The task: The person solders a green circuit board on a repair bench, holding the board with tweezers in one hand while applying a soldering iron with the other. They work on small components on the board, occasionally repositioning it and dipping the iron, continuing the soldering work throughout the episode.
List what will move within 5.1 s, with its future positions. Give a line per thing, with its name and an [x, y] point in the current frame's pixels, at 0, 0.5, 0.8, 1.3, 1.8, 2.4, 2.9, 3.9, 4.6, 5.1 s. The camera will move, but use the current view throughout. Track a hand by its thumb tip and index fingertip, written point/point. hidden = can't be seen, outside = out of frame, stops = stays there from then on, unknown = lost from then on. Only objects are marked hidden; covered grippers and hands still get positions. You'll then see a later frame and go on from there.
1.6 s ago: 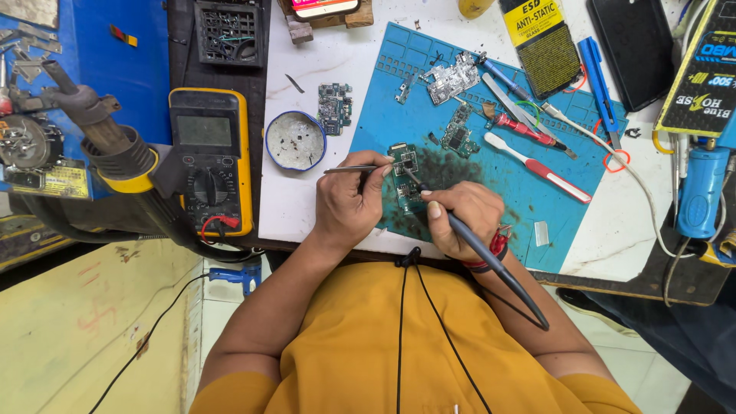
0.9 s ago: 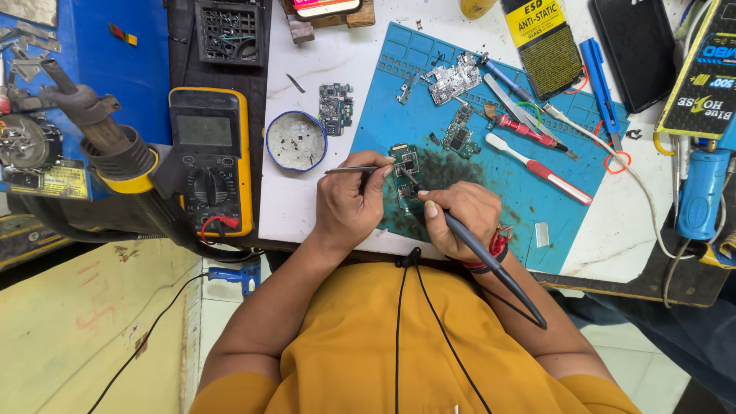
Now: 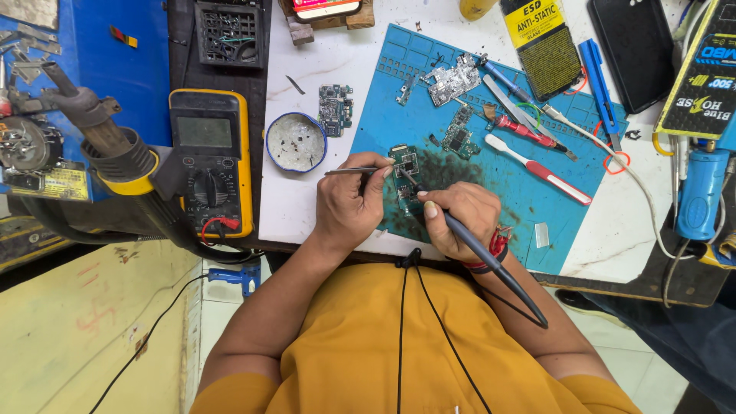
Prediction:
soldering iron: [455, 227] [455, 227] [455, 226] [459, 226] [459, 226] [458, 227] [458, 226] [459, 226] [444, 194] [423, 184]
right hand: [428, 198]/[429, 198] [428, 199]/[428, 199] [428, 200]/[427, 198] [431, 200]/[433, 201] [430, 198]/[431, 199] [430, 199]/[432, 200] [431, 200]/[433, 201] [429, 199]/[431, 200] [414, 184]/[429, 161] [418, 188]/[415, 160]

